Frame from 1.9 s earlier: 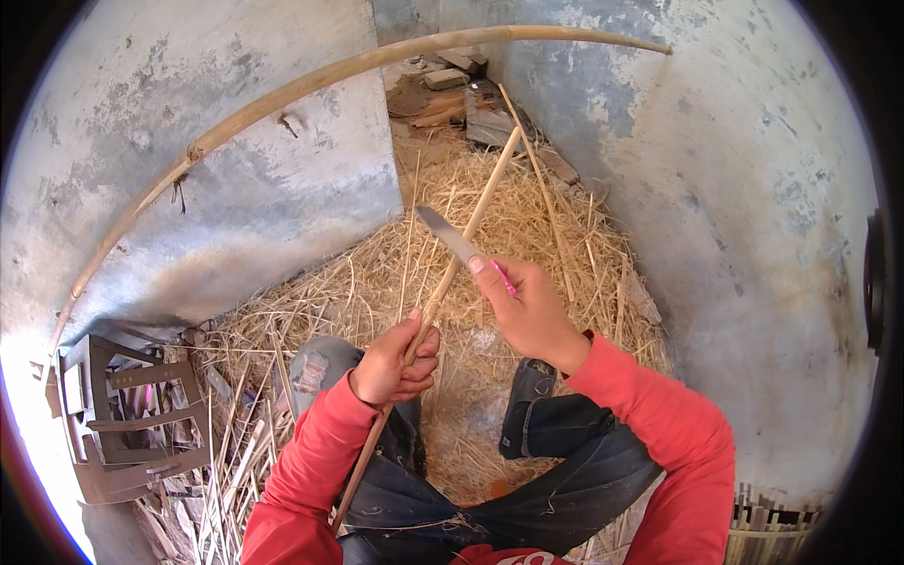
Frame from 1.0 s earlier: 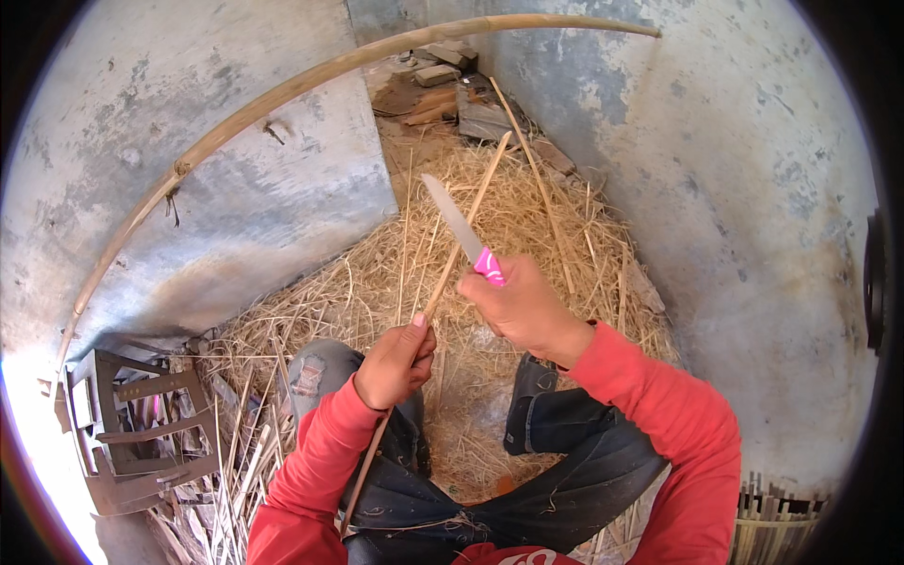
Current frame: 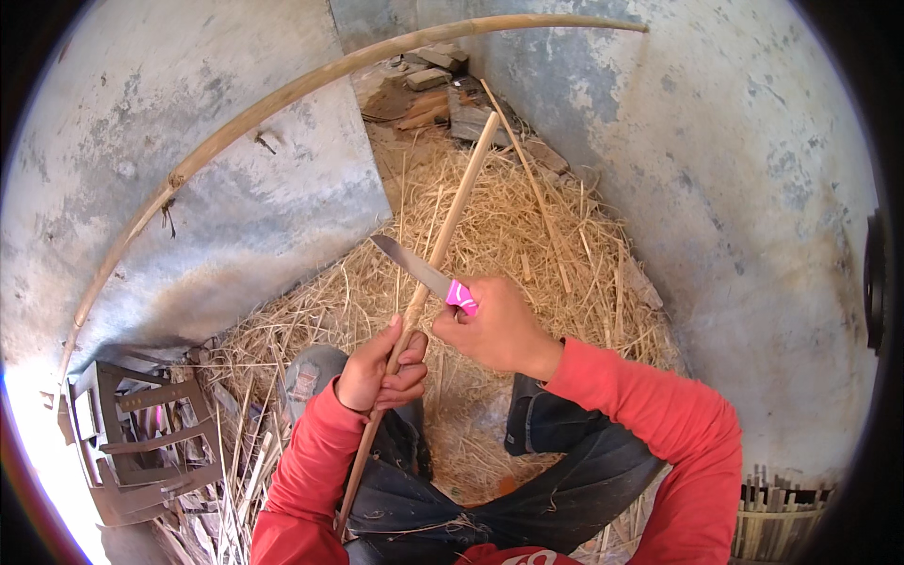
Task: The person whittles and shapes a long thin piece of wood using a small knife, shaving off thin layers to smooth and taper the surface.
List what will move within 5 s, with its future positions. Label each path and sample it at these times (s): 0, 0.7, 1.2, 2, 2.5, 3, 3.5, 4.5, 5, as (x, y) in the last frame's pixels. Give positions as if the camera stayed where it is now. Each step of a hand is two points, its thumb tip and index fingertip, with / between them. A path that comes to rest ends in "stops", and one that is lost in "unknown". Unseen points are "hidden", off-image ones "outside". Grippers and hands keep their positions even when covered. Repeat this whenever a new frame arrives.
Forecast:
long thin bamboo strip: (415, 305) (428, 313) (440, 313) (429, 327) (425, 335) (430, 433) (441, 510) (493, 564) (482, 502)
small knife with pink handle: (436, 281) (455, 254) (593, 143) (530, 197) (532, 212) (602, 270) (506, 526) (533, 560) (503, 497)
left hand: (393, 308)/(400, 363) (412, 338)/(406, 383) (413, 349)/(405, 393) (422, 338)/(446, 342) (405, 346)/(417, 394) (400, 460)/(433, 436) (420, 550)/(433, 548) outside (462, 517)/(464, 541)
right hand: (441, 308)/(451, 313) (457, 274)/(485, 288) (585, 148)/(582, 191) (517, 223)/(523, 230) (511, 239)/(511, 234) (540, 285)/(526, 305) (504, 562)/(531, 523) outside/(557, 564) (501, 524)/(534, 505)

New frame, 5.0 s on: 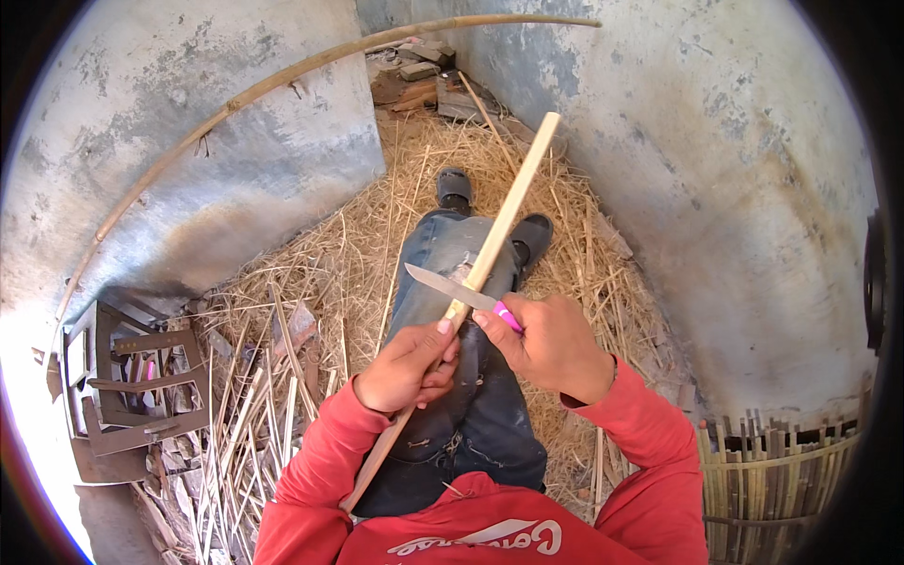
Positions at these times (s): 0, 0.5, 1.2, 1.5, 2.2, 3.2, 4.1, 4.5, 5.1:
long thin bamboo strip: (460, 304) (434, 303) (427, 297) (428, 302) (436, 298) hidden (453, 312) (440, 305) (434, 309)
small knife with pink handle: (479, 301) (498, 183) (450, 238) (563, 121) (453, 264) (534, 128) (594, 123) (515, 183) (463, 262)
left hand: (443, 320)/(446, 363) (421, 313)/(423, 356) (411, 306)/(413, 349) (413, 315)/(411, 360) (425, 315)/(430, 355) unknown
right hand: (478, 321)/(511, 328) (490, 209)/(521, 236) (459, 243)/(504, 264) (562, 126)/(581, 160) (455, 278)/(496, 288) (526, 141)/(558, 166) (583, 126)/(596, 152) (540, 178)/(545, 208) (487, 241)/(497, 260)

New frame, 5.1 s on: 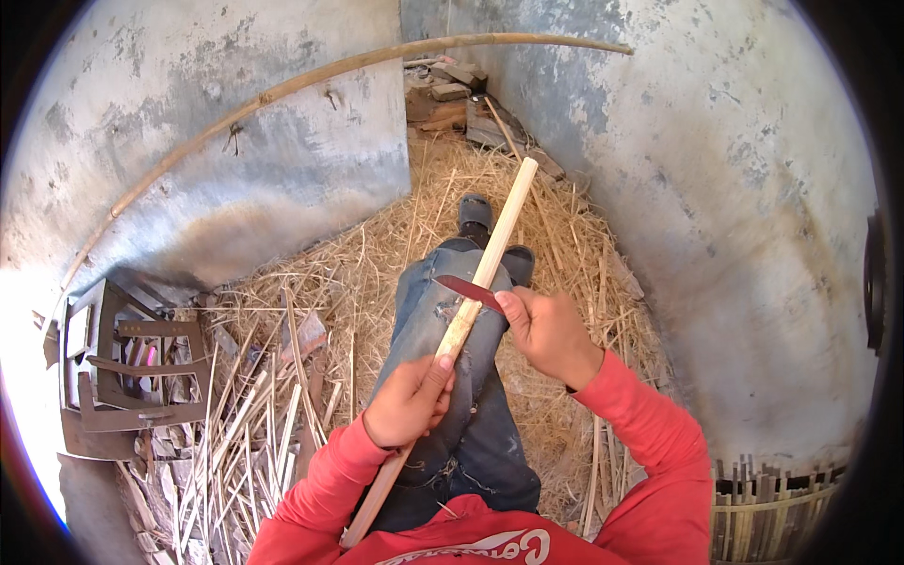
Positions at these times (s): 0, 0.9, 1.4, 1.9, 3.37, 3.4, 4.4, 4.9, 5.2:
long thin bamboo strip: (453, 340) (446, 337) (455, 322) (460, 318) (455, 318) (455, 320) (453, 322) (450, 326) (459, 327)
small knife with pink handle: (486, 297) (481, 309) (500, 239) (493, 258) (529, 183) (529, 183) (477, 252) (467, 250) (506, 248)
left hand: (446, 355)/(447, 390) (409, 425)/(428, 417) (424, 370)/(432, 402) (426, 372)/(433, 407) (421, 362)/(425, 400) (421, 362)/(425, 401) (417, 361)/(411, 400) (418, 368)/(409, 401) (422, 370)/(421, 409)
right hand: (511, 279)/(518, 297) (499, 305)/(511, 332) (529, 234)/(535, 265) (517, 249)/(527, 299) (545, 190)/(551, 221) (540, 195)/(546, 224) (509, 237)/(519, 265) (488, 254)/(494, 281) (515, 244)/(532, 299)

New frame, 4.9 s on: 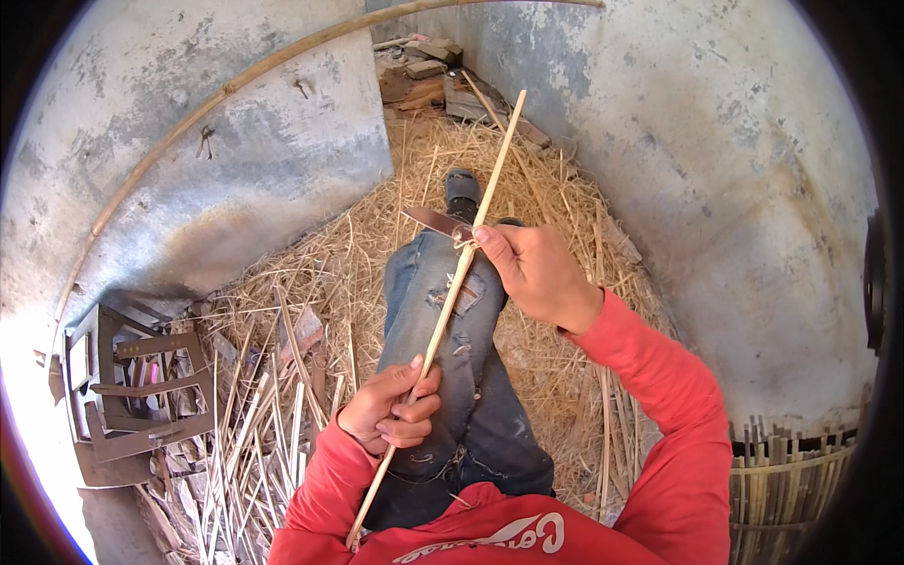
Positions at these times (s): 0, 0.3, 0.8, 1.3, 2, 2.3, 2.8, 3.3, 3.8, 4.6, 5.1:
long thin bamboo strip: (446, 311) (456, 311) (452, 302) (470, 306) (459, 312) (468, 317) (460, 317) (451, 314) (457, 311) (453, 304) (467, 311)
small knife with pink handle: (456, 229) (498, 223) (445, 327) (536, 135) (474, 236) (511, 176) (486, 245) (507, 189) (496, 244) (452, 347) (516, 186)
left hand: (417, 358)/(411, 394) (421, 359)/(424, 400) (426, 353)/(434, 392) (441, 365)/(449, 400) (432, 366)/(443, 399) (442, 369)/(451, 402) (434, 366)/(443, 402) (421, 361)/(422, 403) (424, 358)/(423, 401) (425, 352)/(433, 391) (437, 365)/(452, 398)
right hand: (480, 231)/(489, 259) (507, 218)/(530, 275) (467, 333)/(473, 321) (551, 143)/(555, 170) (500, 228)/(506, 252) (528, 190)/(529, 212) (511, 238)/(522, 264) (530, 186)/(540, 215) (515, 235)/(533, 286) (472, 361)/(489, 349) (540, 187)/(544, 221)

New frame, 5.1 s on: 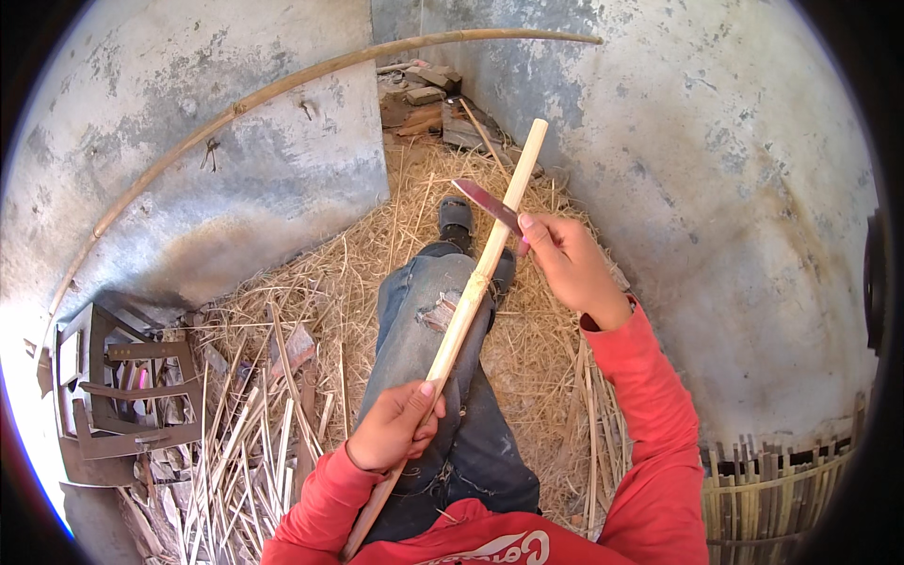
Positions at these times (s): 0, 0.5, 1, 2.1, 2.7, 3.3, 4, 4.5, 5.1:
long thin bamboo strip: (456, 332) (443, 343) (437, 347) (436, 356) (444, 355) (451, 336) (462, 316) (450, 324) (439, 331)
small knife with pink handle: (506, 215) (517, 190) (520, 177) (494, 213) (462, 309) (494, 263) (563, 255) (523, 207) (465, 264)
left hand: (427, 382)/(440, 414) (403, 407)/(408, 448) (394, 409)/(387, 448) (399, 409)/(399, 452) (406, 412)/(409, 452) (414, 406)/(424, 438) (416, 384)/(428, 424) (421, 385)/(425, 418) (416, 378)/(418, 416)
right hand: (528, 216)/(531, 248) (537, 200)/(539, 210) (533, 197)/(524, 164) (514, 234)/(493, 197) (485, 327)/(462, 285) (484, 303)/(483, 227) (531, 288)/(548, 233) (536, 220)/(529, 185) (476, 292)/(457, 262)

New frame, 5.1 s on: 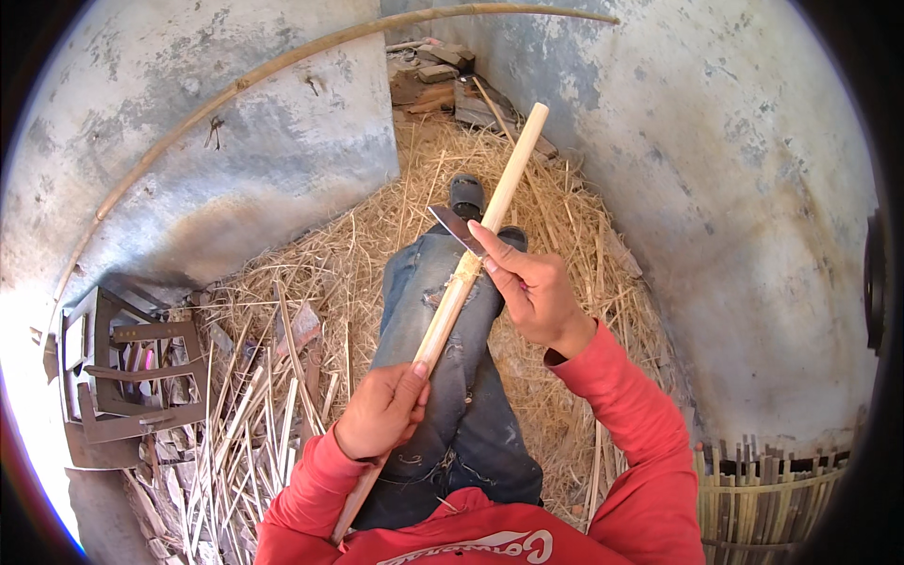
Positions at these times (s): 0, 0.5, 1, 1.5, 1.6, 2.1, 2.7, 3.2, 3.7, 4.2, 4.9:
small knife with pink handle: (476, 244) (493, 235) (478, 256) (514, 221) (507, 233) (473, 295) (516, 206) (482, 241) (482, 265) (495, 230) (488, 199)
left hand: (420, 362)/(421, 402) (418, 355)/(421, 397) (408, 359)/(404, 405) (403, 356)/(395, 402) (406, 356)/(398, 402) (425, 351)/(421, 399) (419, 365)/(417, 414) (423, 376)/(432, 413) (433, 377)/(447, 391) (427, 375)/(445, 388) (416, 378)/(431, 401)
right hand: (487, 274)/(467, 242) (502, 259)/(490, 221) (493, 276)/(478, 239) (526, 256)/(517, 248) (529, 262)/(530, 270) (481, 311)/(515, 313) (501, 248)/(533, 266) (493, 251)/(530, 261) (485, 275)/(524, 275) (511, 233)/(539, 244) (494, 217)/(524, 233)

